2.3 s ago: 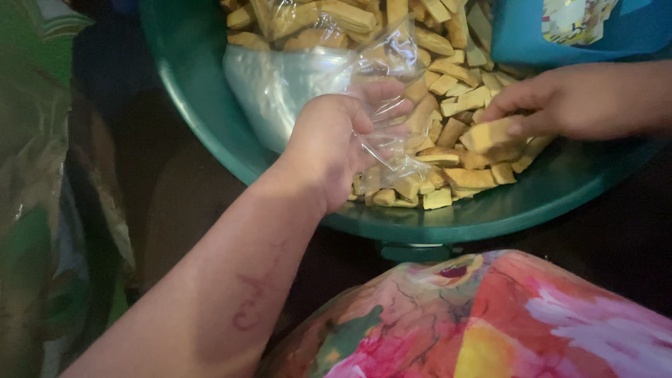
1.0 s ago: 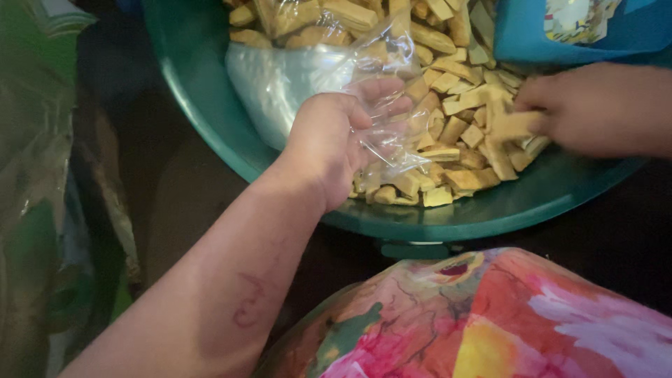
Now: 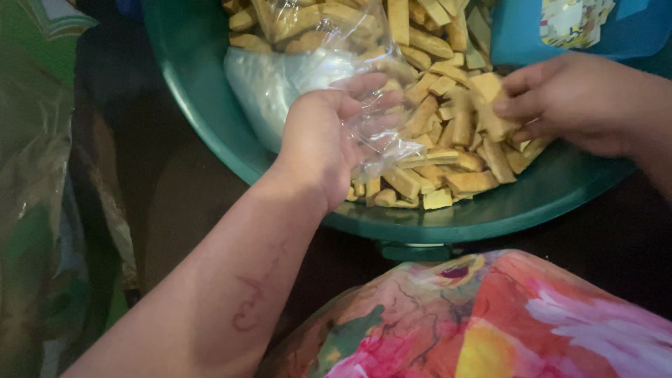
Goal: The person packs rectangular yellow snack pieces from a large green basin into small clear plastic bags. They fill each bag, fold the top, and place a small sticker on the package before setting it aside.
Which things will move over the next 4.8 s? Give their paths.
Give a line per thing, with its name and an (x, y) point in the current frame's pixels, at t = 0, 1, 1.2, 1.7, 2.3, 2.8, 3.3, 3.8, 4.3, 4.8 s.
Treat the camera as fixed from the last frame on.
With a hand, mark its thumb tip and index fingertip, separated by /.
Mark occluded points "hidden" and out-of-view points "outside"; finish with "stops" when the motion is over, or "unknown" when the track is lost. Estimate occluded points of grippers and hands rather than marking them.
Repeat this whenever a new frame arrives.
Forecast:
clear plastic bag: (380, 131) (385, 132) (384, 131) (384, 133) (384, 136) (385, 135) (383, 134) (376, 134) (372, 101) (429, 69)
bunch of yellow snack pieces: (490, 103) (456, 101) (463, 109) (486, 89) (481, 108) (484, 120) (498, 114) (520, 170) (487, 106) hidden
left hand: (352, 108)/(385, 78) (355, 110)/(389, 79) (355, 111)/(389, 81) (356, 112)/(390, 81) (357, 114)/(391, 85) (358, 115)/(390, 85) (356, 114)/(388, 83) (352, 115)/(379, 86) (337, 87)/(363, 62) (429, 63)/(438, 63)
right hand: (503, 104)/(497, 105) (476, 123)/(472, 89) (471, 122)/(470, 92) (489, 101)/(490, 80) (514, 104)/(472, 94) (509, 127)/(482, 100) (511, 130)/(518, 125) (538, 173)/(523, 152) (503, 126)/(477, 81) (441, 110)/(445, 61)

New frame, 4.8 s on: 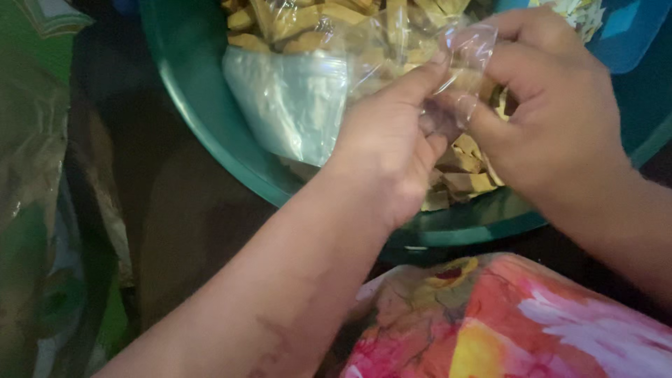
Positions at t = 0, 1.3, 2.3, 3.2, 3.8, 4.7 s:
clear plastic bag: (430, 68) (451, 75) (447, 142) (451, 146) (431, 157) (428, 118)
bunch of yellow snack pieces: hidden (411, 83) (407, 167) (413, 163) (404, 182) (391, 151)
left hand: (430, 62)/(439, 63) (397, 29)/(417, 34) (399, 97)/(403, 103) (425, 123)/(438, 138) (421, 156)/(415, 149) (397, 114)/(403, 119)
right hand: (443, 109)/(448, 61) (425, 119)/(434, 51) (438, 180)/(396, 138) (474, 181)/(453, 145) (435, 99)/(416, 31) (525, 76)/(537, 36)

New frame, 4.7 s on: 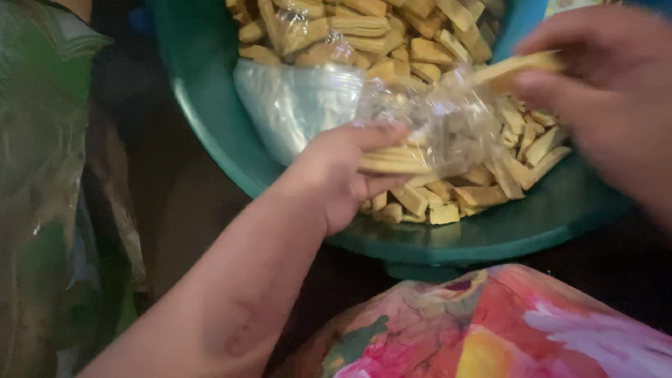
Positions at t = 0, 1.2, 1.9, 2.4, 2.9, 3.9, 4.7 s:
clear plastic bag: (430, 128) (448, 125) (440, 151) (443, 188) (454, 180) (440, 120) (440, 124)
bunch of yellow snack pieces: (395, 160) (410, 154) (404, 178) (410, 204) (414, 204) (387, 153) (395, 156)
yellow snack stick: (514, 69) (504, 94) (424, 145) (425, 178) (433, 173) (400, 120) (405, 119)
yellow snack stick: hidden hidden hidden hidden hidden (550, 69) (496, 97)
left hand: (400, 125)/(407, 129) (406, 112)/(421, 122) (414, 123)/(422, 134) (437, 159)/(434, 147) (442, 165)/(437, 158) (386, 106)/(394, 112) (390, 101)/(404, 108)
right hand: (524, 88)/(535, 50) (535, 116)/(532, 89) (471, 155)/(454, 148) (470, 135)/(450, 83) (471, 124)/(429, 59) (526, 92)/(522, 71) (523, 117)/(527, 89)

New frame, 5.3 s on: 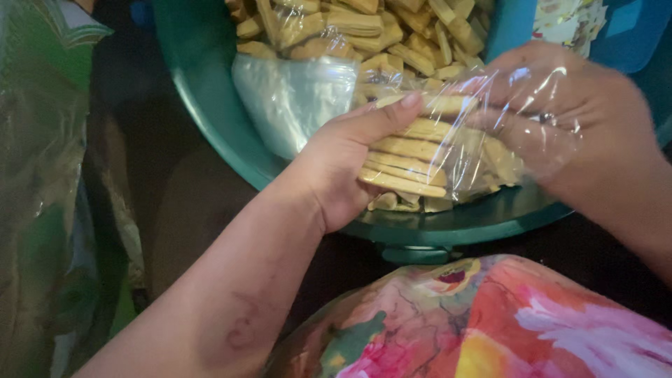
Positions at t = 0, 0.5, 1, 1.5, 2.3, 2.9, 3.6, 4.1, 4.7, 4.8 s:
clear plastic bag: (462, 131) (453, 151) (424, 109) (420, 104) (419, 107) (444, 114) (466, 124) (464, 125) (451, 131) (449, 127)
bunch of yellow snack pieces: (406, 170) (403, 182) (380, 148) (375, 143) (377, 148) (399, 158) (417, 171) stops
yellow snack stick: (422, 130) (414, 148) (383, 113) (375, 108) (379, 113) (404, 120) (425, 132) stops
yellow snack stick: (433, 104) (414, 123) (376, 91) (364, 88) (368, 92) (392, 89) (416, 92) (413, 86) stops
yellow snack stick: hidden hidden hidden (472, 165) (512, 72) (493, 73) (466, 107) (438, 109) (418, 108) (418, 105)
left hand: (409, 97)/(425, 109) (413, 116)/(426, 116) (374, 84)/(378, 84) (365, 81)/(367, 82) (365, 86)/(368, 86) (394, 89)/(416, 99) (422, 98)/(436, 111) (412, 90)/(440, 107) (425, 109)/(437, 114) (424, 106)/(434, 110)
right hand: (479, 126)/(475, 102) (500, 145)/(474, 135) (468, 194)/(450, 151) (471, 194)/(464, 147) (553, 61)/(529, 64) (508, 96)/(506, 67) (482, 130)/(479, 90) (470, 125)/(476, 92) (466, 124)/(479, 92) (462, 121)/(478, 88)

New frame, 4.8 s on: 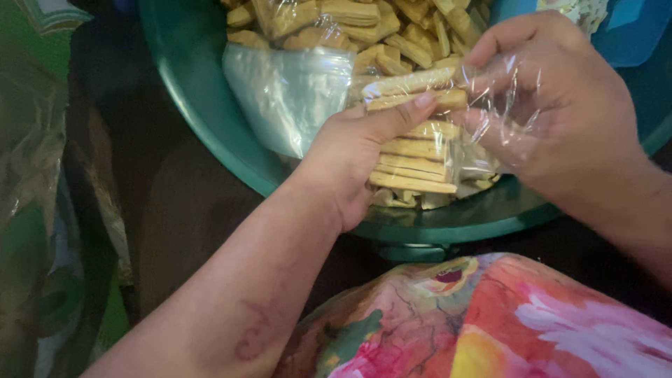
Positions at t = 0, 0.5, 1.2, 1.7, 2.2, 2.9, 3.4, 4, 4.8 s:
clear plastic bag: (449, 124) (454, 120) (435, 109) (429, 135) (412, 98) (420, 98) (429, 103) (439, 105) (443, 99)
bunch of yellow snack pieces: (413, 168) (413, 168) (396, 153) (388, 170) (379, 140) (380, 141) (393, 147) (399, 155) (398, 136)
yellow snack stick: (422, 130) (422, 130) (405, 115) (403, 140) (385, 105) (386, 110) (400, 114) (406, 115) (404, 101)
yellow snack stick: (410, 83) (415, 79) (395, 68) (402, 87) (365, 59) (370, 68) (385, 70) (393, 63) (405, 56)
yellow snack stick: (418, 101) (421, 98) (395, 88) (402, 107) (370, 78) (373, 84) (387, 87) (394, 82) (409, 73)
yellow snack stick: hidden hidden hidden hidden hidden (537, 52) (487, 81) (468, 96) (473, 93)
left hand: (425, 102)/(434, 106) (423, 101)/(441, 111) (401, 88)/(406, 91) (413, 111)/(417, 103) (383, 80)/(383, 79) (380, 84)/(389, 96) (391, 82)/(405, 100) (412, 87)/(424, 89) (368, 88)/(387, 85)
right hand: (463, 118)/(480, 84) (458, 117)/(487, 89) (482, 122)/(452, 100) (481, 155)/(435, 139) (512, 127)/(504, 119) (566, 53)/(541, 37) (507, 95)/(493, 69) (483, 116)/(471, 88) (488, 104)/(475, 79)

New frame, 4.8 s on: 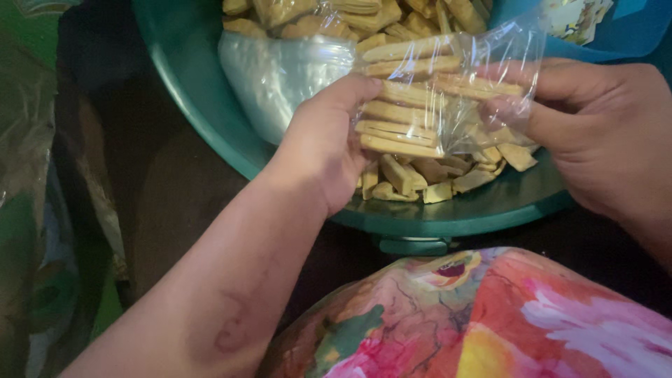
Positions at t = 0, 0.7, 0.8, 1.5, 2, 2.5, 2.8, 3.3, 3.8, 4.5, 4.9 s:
clear plastic bag: (446, 94) (423, 116) (424, 116) (433, 107) (428, 108) (441, 108) (440, 121) (432, 107) (431, 130) (441, 137) (427, 113)
bunch of yellow snack pieces: (399, 132) (381, 149) (379, 149) (389, 139) (378, 137) (398, 154) (393, 170) (388, 149) (396, 175) (393, 186) (382, 151)
yellow snack stick: (406, 97) (392, 116) (390, 117) (401, 105) (393, 105) (413, 117) (398, 145) (402, 113) (420, 143) (406, 166) (393, 115)
yellow snack stick: (407, 49) (395, 71) (395, 72) (406, 60) (404, 61) (397, 61) (398, 69) (398, 57) (407, 72) (410, 81) (400, 60)
yellow snack stick: (412, 67) (400, 88) (401, 89) (408, 76) (404, 78) (399, 78) (399, 89) (406, 74) (408, 93) (411, 103) (403, 79)
yellow snack stick: (478, 88) (451, 114) (449, 115) (463, 102) (454, 105) (467, 105) (456, 109) (450, 93) (467, 124) (441, 127) (426, 99)
left hand: (370, 82)/(388, 80) (362, 89)/(368, 84) (360, 90)/(366, 85) (372, 76)/(371, 82) (365, 79)/(361, 70) (427, 94)/(414, 80) (436, 124)/(439, 93) (399, 69)/(411, 74) (449, 112)/(450, 93) (438, 137)/(434, 96) (357, 76)/(382, 83)
right hand: (493, 100)/(479, 74) (473, 139)/(463, 103) (470, 144)/(458, 104) (478, 125)/(470, 93) (475, 132)/(468, 97) (510, 109)/(487, 104) (511, 111)/(484, 113) (501, 93)/(462, 84) (507, 124)/(451, 82) (491, 129)/(427, 82) (485, 97)/(435, 71)

